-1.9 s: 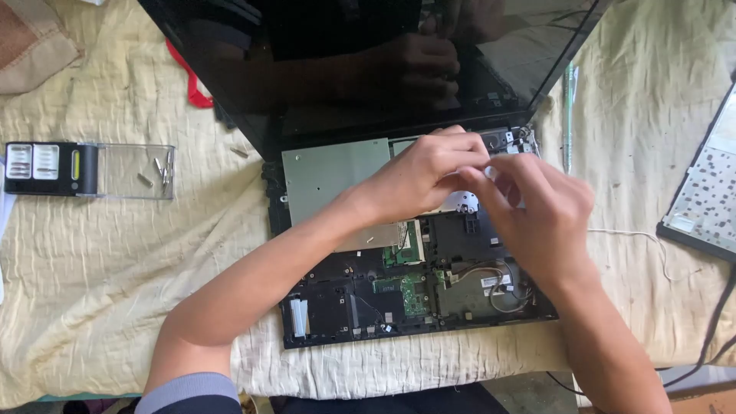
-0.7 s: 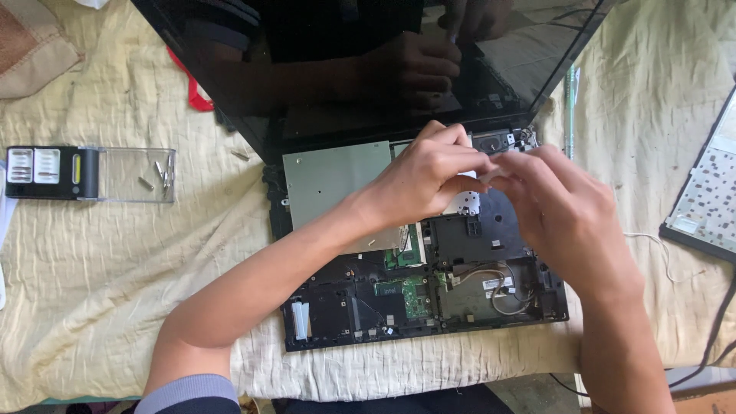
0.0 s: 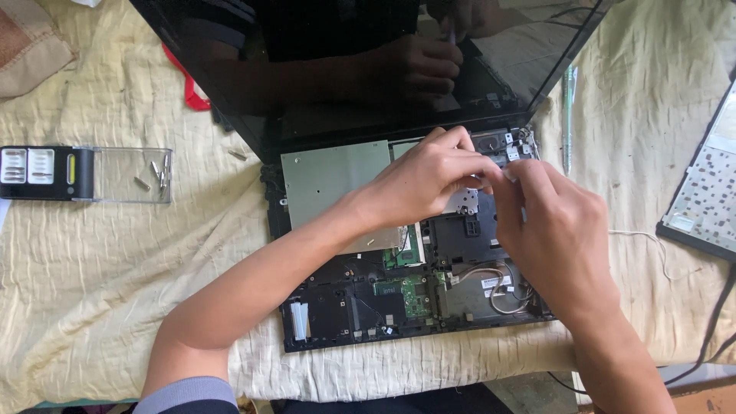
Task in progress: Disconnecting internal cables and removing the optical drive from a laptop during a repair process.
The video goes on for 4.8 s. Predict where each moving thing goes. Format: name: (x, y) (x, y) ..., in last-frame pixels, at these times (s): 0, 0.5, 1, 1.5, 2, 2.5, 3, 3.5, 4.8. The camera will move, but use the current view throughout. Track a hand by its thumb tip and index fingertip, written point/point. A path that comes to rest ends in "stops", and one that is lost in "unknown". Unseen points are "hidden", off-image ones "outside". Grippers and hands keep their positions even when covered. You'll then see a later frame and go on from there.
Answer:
left hand: (477, 186)/(499, 180) (490, 193)/(510, 161) (481, 187)/(499, 171) (474, 182)/(486, 181) (484, 189)/(486, 177) (485, 190)/(482, 184) (483, 186)/(479, 187) (477, 193)/(496, 175) (484, 196)/(497, 176)
right hand: (495, 172)/(513, 189) (503, 161)/(510, 180) (495, 195)/(493, 177) (482, 172)/(499, 175) (491, 164)/(504, 174) (504, 184)/(496, 168) (497, 172)/(503, 172) (491, 174)/(509, 173) (498, 169)/(518, 195)

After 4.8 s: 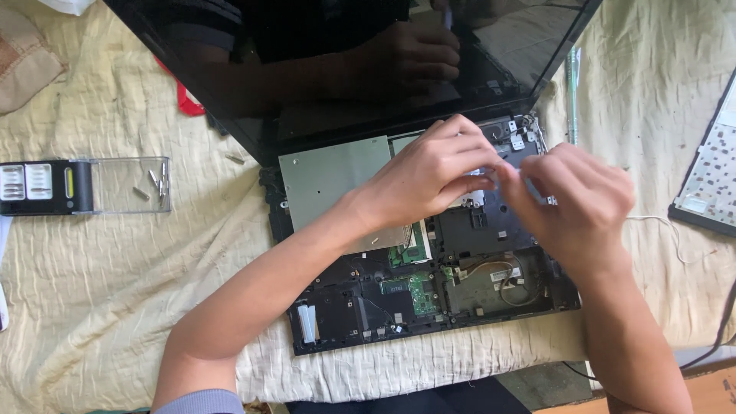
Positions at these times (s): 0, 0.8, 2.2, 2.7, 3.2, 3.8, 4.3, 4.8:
white precision screwdriver: (506, 178) (499, 172) (487, 174) (491, 181) (649, 106) (650, 106) (636, 104) (646, 97)
left hand: (491, 190)/(504, 168) (489, 180)/(494, 171) (484, 185)/(481, 177) (481, 190)/(493, 177) (487, 193)/(498, 176) (523, 206)/(507, 203) (457, 212)/(462, 199) (428, 227)/(441, 190)
right hand: (504, 161)/(526, 187) (486, 174)/(526, 184) (486, 183)/(489, 167) (477, 185)/(495, 177) (658, 87)/(669, 83) (636, 91)/(654, 95) (617, 89)/(642, 95) (642, 76)/(663, 79)

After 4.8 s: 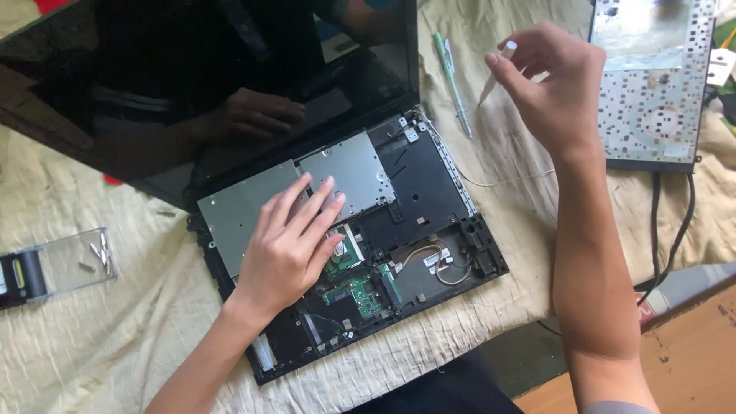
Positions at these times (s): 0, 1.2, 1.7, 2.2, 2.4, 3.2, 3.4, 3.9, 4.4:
white precision screwdriver: (496, 72) (480, 81) (417, 107) (414, 103) (417, 101) (417, 99) (420, 96) (416, 102) (414, 99)
right hand: (486, 56)/(502, 55) (472, 68)/(478, 56) (414, 105)/(423, 93) (415, 94)/(422, 92) (418, 91)/(425, 89) (418, 88)/(426, 90) (424, 87)/(432, 85) (416, 93)/(425, 90) (415, 91)/(424, 89)

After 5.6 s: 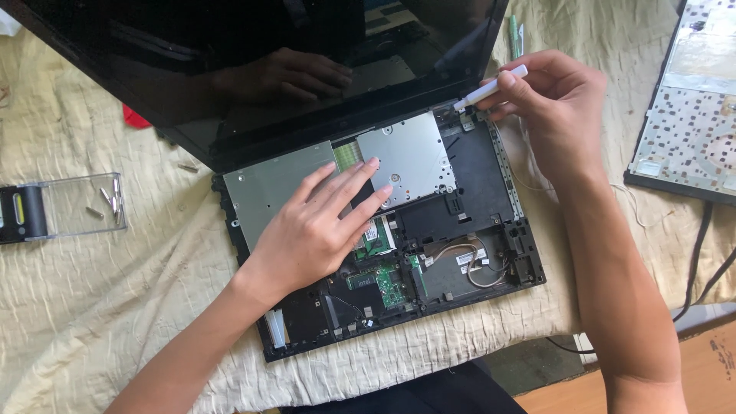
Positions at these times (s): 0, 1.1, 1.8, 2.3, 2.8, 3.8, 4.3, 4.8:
white precision screwdriver: (490, 87) (504, 80) (431, 174) (404, 199) (417, 206) (412, 206) stops
left hand: (368, 220)/(388, 187) (369, 219)/(387, 188) (355, 217)/(356, 186) (356, 219)/(353, 208) (340, 207)/(356, 220) (355, 213)/(356, 214) (348, 210)/(350, 207) (339, 205)/(348, 203)
right hand: (495, 76)/(503, 77) (512, 69)/(519, 67) (446, 174)/(451, 161) (431, 201)/(433, 192) (434, 209)/(447, 191) (428, 214)/(441, 192) (423, 221)/(441, 201) (424, 221)/(442, 202)

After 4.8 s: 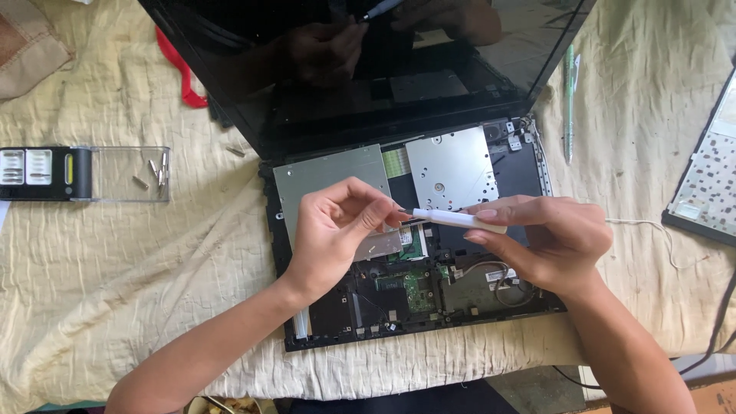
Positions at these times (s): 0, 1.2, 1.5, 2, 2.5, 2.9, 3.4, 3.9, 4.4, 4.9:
white precision screwdriver: (455, 219) (452, 217) (452, 218) (445, 219) (436, 223) (450, 220) (474, 242) (511, 196) (460, 196) (455, 198)
left hand: (391, 209)/(397, 208) (393, 213)/(397, 214) (394, 213)/(399, 212) (388, 212)/(400, 209) (387, 208)/(399, 206) (402, 218)/(409, 213) (428, 247)/(433, 240) (432, 252)/(438, 239) (431, 255)/(434, 255) (428, 255)/(430, 259)
right hand: (468, 235)/(490, 219) (465, 236)/(486, 217) (464, 235)/(487, 220) (461, 237)/(477, 226) (464, 239)/(463, 234) (468, 230)/(483, 220) (433, 255)/(436, 245) (479, 209)/(493, 197) (435, 189)/(435, 192) (432, 193)/(435, 197)

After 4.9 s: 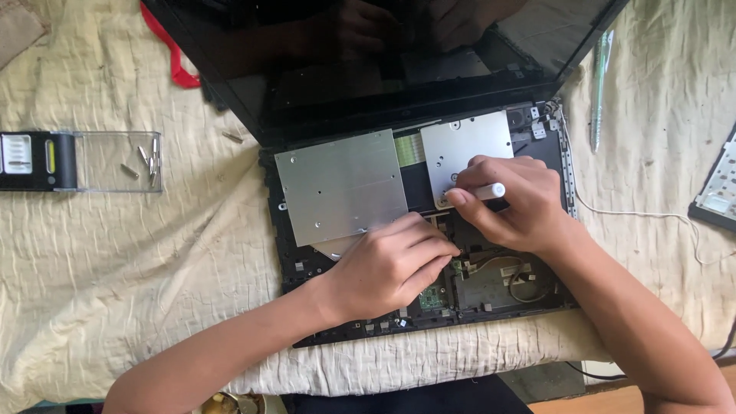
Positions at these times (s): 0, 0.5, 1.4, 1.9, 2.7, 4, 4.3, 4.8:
white precision screwdriver: (480, 193) (472, 195) (476, 200) (488, 190) (478, 183) (488, 203) (490, 194) (506, 189)
left hand: (447, 255)/(449, 258) (445, 256)/(448, 258) (445, 257)/(446, 259) (445, 257)/(444, 261) (445, 263)/(443, 264) (511, 210)/(516, 196) (501, 198)/(513, 186) (495, 190)/(514, 178)
right hand: (454, 188)/(456, 191) (442, 192)/(451, 193) (438, 196)/(462, 195) (443, 196)/(474, 190) (434, 192)/(470, 189) (467, 193)/(482, 206) (490, 208)/(507, 203) (520, 176)/(490, 194)

